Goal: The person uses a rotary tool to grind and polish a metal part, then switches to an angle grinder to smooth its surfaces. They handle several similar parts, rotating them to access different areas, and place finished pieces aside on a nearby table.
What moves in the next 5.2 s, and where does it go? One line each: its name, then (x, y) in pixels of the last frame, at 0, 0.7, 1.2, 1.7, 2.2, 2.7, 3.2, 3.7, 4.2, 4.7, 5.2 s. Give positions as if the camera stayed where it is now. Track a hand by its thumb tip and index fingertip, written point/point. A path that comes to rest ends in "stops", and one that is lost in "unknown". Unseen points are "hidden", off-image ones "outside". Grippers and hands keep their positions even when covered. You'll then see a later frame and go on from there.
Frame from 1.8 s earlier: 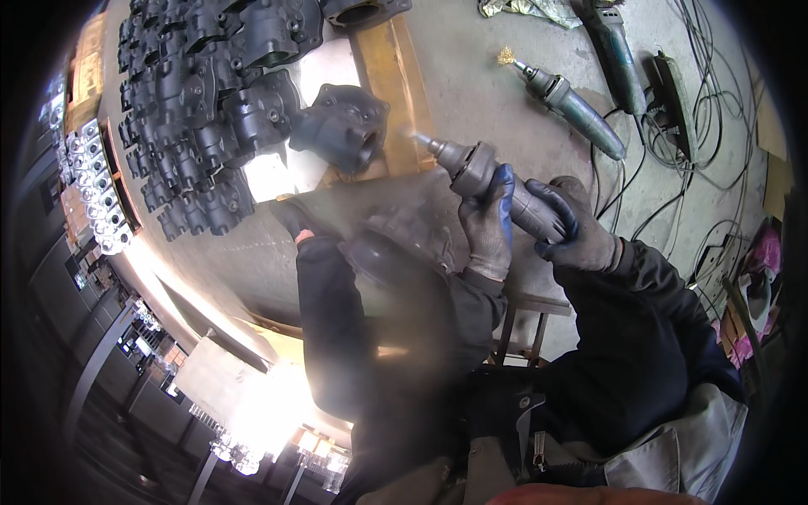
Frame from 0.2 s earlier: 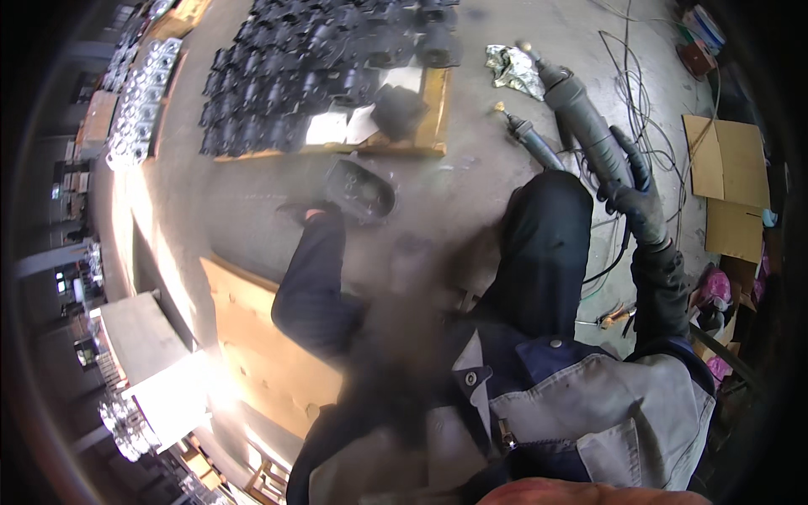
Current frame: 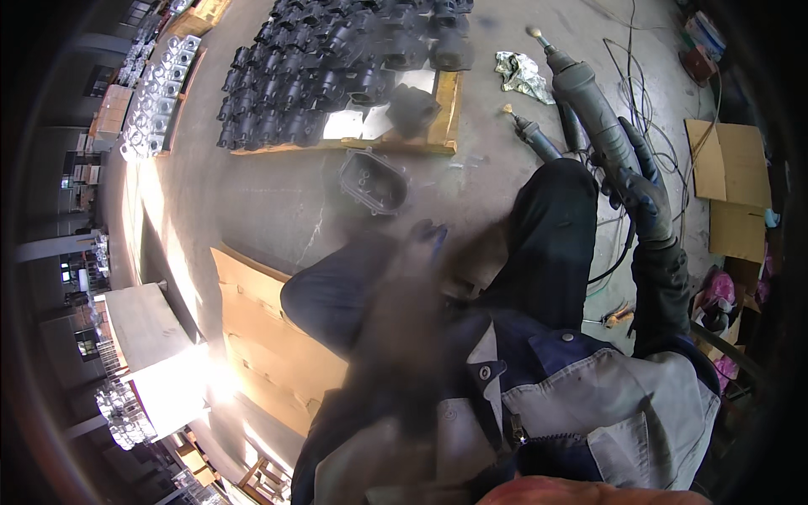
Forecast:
grey straight die grinder: (597, 120) (504, 77) (484, 43) (508, 55) (497, 62) (489, 125) (484, 166) (488, 177) (490, 174) (489, 168) (485, 125)
left hand: (437, 243)/(438, 226) (476, 265)/(479, 263) (447, 218)/(452, 216) (397, 205)/(405, 203) (370, 204)/(380, 203) (468, 126)/(491, 143) (493, 158)/(492, 165) (496, 175)/(491, 176) (499, 174)/(494, 178) (495, 160)/(487, 174) (479, 117)/(495, 130)
right hand: (626, 176)/(617, 128) (538, 104)/(530, 82) (508, 56)/(498, 43) (533, 78)/(527, 54) (516, 80)/(520, 65) (488, 125)/(493, 124) (477, 181)/(496, 161) (476, 189)/(498, 177) (474, 176)/(499, 176) (479, 183)/(499, 169) (493, 136)/(487, 110)

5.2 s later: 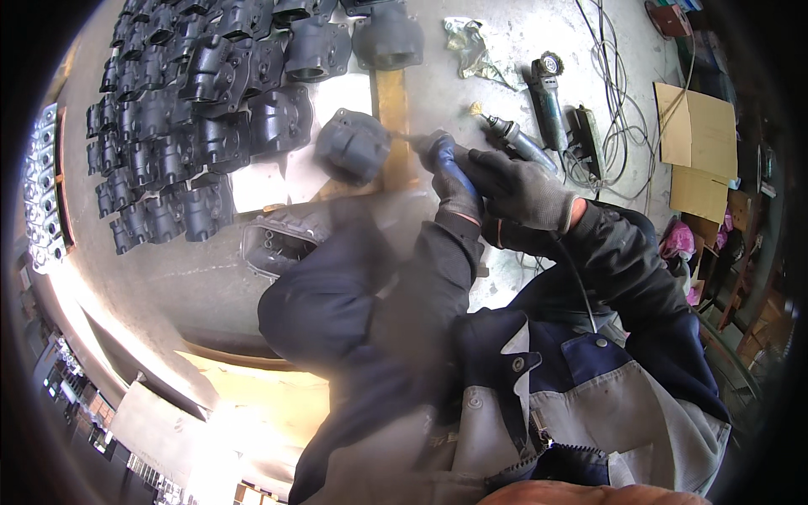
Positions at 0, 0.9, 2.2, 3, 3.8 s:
grey straight die grinder: (462, 162) (445, 141) (484, 145) (466, 161) (480, 154)
left hand: (445, 137)/(460, 142) (421, 127)/(438, 132) (375, 164)/(342, 129) (448, 141)/(470, 140) (460, 149)/(473, 151)
right hand: (494, 207)/(476, 159) (466, 173)/(424, 144) (512, 173)/(492, 138) (477, 181)/(456, 144) (494, 174)/(476, 142)

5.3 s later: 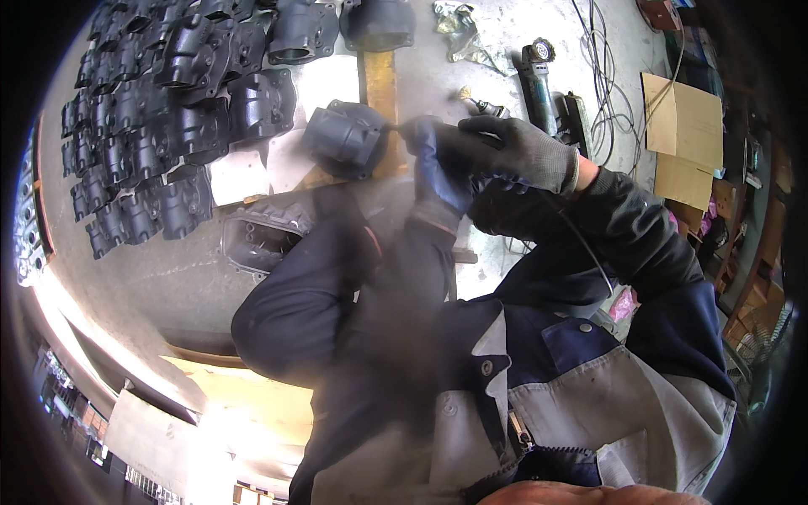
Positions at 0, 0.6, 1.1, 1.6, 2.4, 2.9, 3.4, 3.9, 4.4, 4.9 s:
grey straight die grinder: (461, 146) (461, 139) (487, 132) (463, 157) (450, 151) (490, 163) (565, 89) (573, 91) (564, 96) (538, 103)
black flanged metal casting: (347, 139) (347, 139) (344, 129) (348, 142) (348, 142) (348, 142) (351, 141) (347, 142) (325, 144) (320, 151)
left hand: (419, 129)/(465, 121) (424, 137)/(455, 132) (362, 118)/(302, 130) (393, 176)/(353, 153) (435, 131)/(470, 125) (480, 140)/(497, 146) (340, 125)/(330, 139) (340, 134)/(337, 130) (310, 163)/(306, 144) (257, 164)/(274, 149)
right hand: (470, 155)/(461, 126) (473, 156)/(452, 125) (511, 159)/(491, 118) (493, 177)/(475, 162) (447, 155)/(449, 140) (503, 201)/(491, 154) (579, 147)/(557, 109) (588, 144)/(561, 123) (581, 150)/(560, 102) (568, 168)/(540, 117)

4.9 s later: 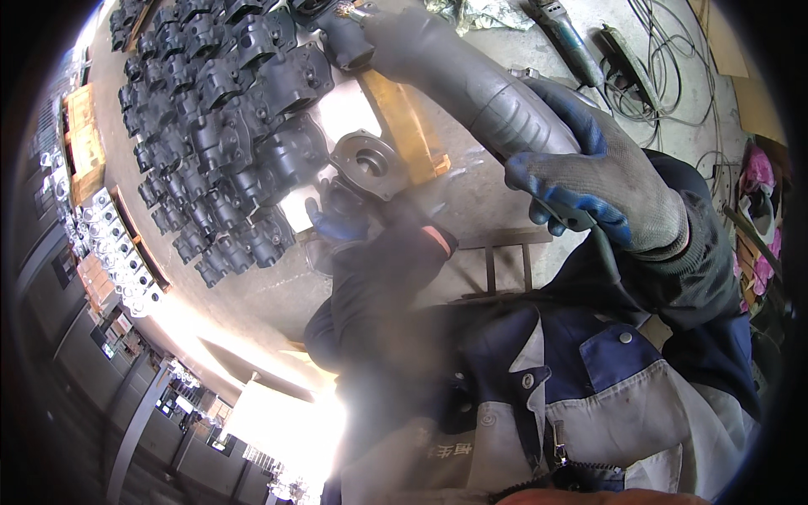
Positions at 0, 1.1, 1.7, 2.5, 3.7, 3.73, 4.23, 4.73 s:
grey straight die grinder: (477, 95) (492, 103) (478, 110) (417, 147) (418, 151) (416, 151) (409, 142) (410, 143)
black flanged metal casting: (366, 168) (365, 176) (318, 271) (268, 357) (302, 389) (308, 392) (314, 426) (315, 475)
left hand: (313, 196)/(327, 177) (367, 190)/(328, 169) (286, 310)/(262, 280) (278, 368)/(266, 319) (267, 404)/(243, 351) (266, 406)/(242, 353) (284, 449)/(239, 410) (313, 474)/(241, 468)
right hand: (521, 176)/(508, 99) (529, 172)/(516, 107) (502, 164)/(495, 120) (455, 204)/(449, 149) (462, 211)/(448, 148) (461, 210)/(446, 148) (460, 201)/(444, 137) (455, 195)/(442, 139)

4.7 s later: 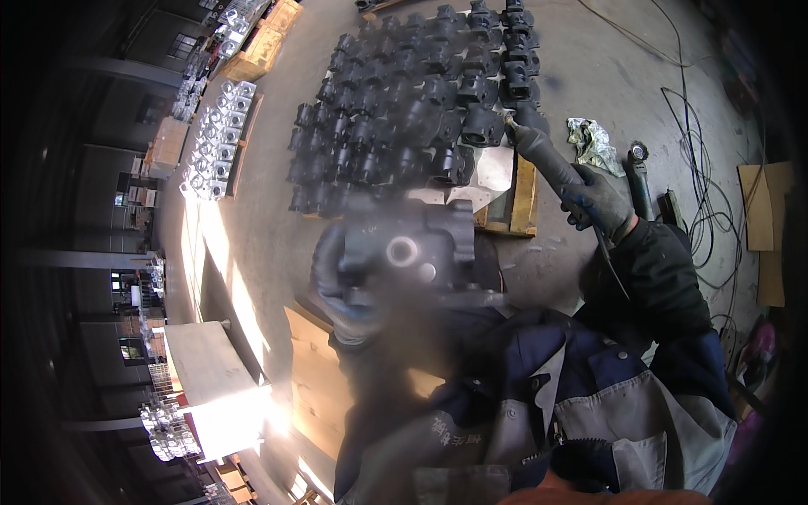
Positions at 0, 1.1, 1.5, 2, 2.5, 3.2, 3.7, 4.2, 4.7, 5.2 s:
grey straight die grinder: (550, 162) (600, 175) (593, 170) (596, 186) (597, 161) (620, 152) (626, 158) (624, 158) (625, 166) (619, 162)
black flanged metal casting: (404, 250) (383, 416) (432, 436) hidden hidden hidden hidden hidden hidden hidden
black flanged metal casting: (532, 122) (532, 122) (532, 122) (532, 122) (532, 122) (532, 122) (530, 124) (530, 125) (527, 126) (508, 158)
left hand: (385, 265)/(326, 216) (366, 417)/(363, 423) (420, 437)/(419, 447) (429, 428)/(419, 438) (362, 275)/(340, 271) (530, 156)/(493, 131) (541, 151)/(518, 129) (537, 144)/(503, 113) (536, 141)/(502, 121) (493, 155)/(486, 147)
right hand: (562, 188)/(560, 175) (622, 177)/(614, 183) (611, 172)/(605, 183) (612, 186)/(605, 195) (615, 176)/(603, 173) (636, 166)/(624, 170) (636, 180)/(630, 182) (637, 181)/(629, 183) (634, 185)/(627, 187) (630, 184)/(623, 180)

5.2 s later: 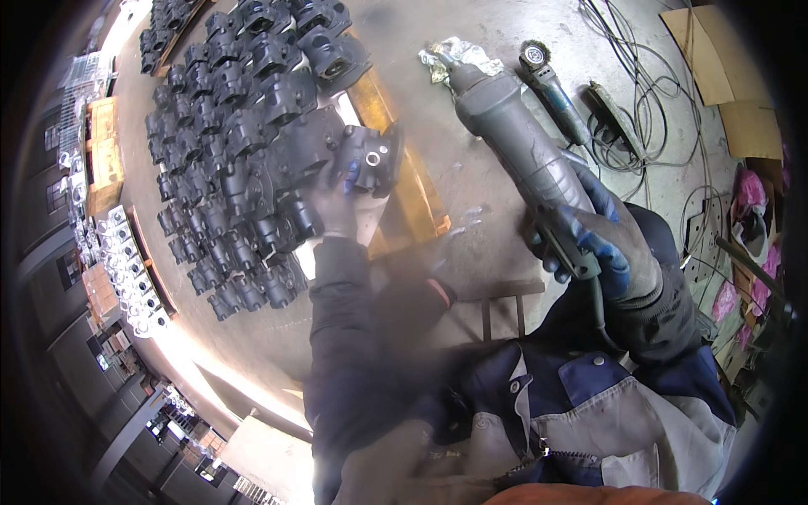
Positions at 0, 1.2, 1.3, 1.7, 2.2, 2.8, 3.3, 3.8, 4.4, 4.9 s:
grey straight die grinder: (528, 151) (497, 173) (501, 173) (501, 172) (504, 177) (492, 245) (473, 264) (474, 249) (463, 254) (457, 256)
black flanged metal casting: (367, 160) (376, 226) (376, 226) (379, 227) (386, 214) stops
left hand: (348, 170)/(336, 160) (385, 239)/(371, 238) (376, 240)/(356, 242) (383, 240)/(374, 214) (385, 214)/(372, 223) (392, 237)/(371, 225) (440, 242)/(471, 229) (436, 227)/(461, 215) (444, 229)/(454, 221) (426, 226)/(433, 224)
right hand: (561, 211)/(543, 167) (536, 244)/(520, 194) (536, 242)/(522, 190) (540, 247)/(524, 197) (543, 226)/(523, 195) (511, 285)/(504, 243) (486, 305)/(481, 253) (492, 285)/(476, 240) (468, 286)/(463, 246) (463, 284)/(460, 247)

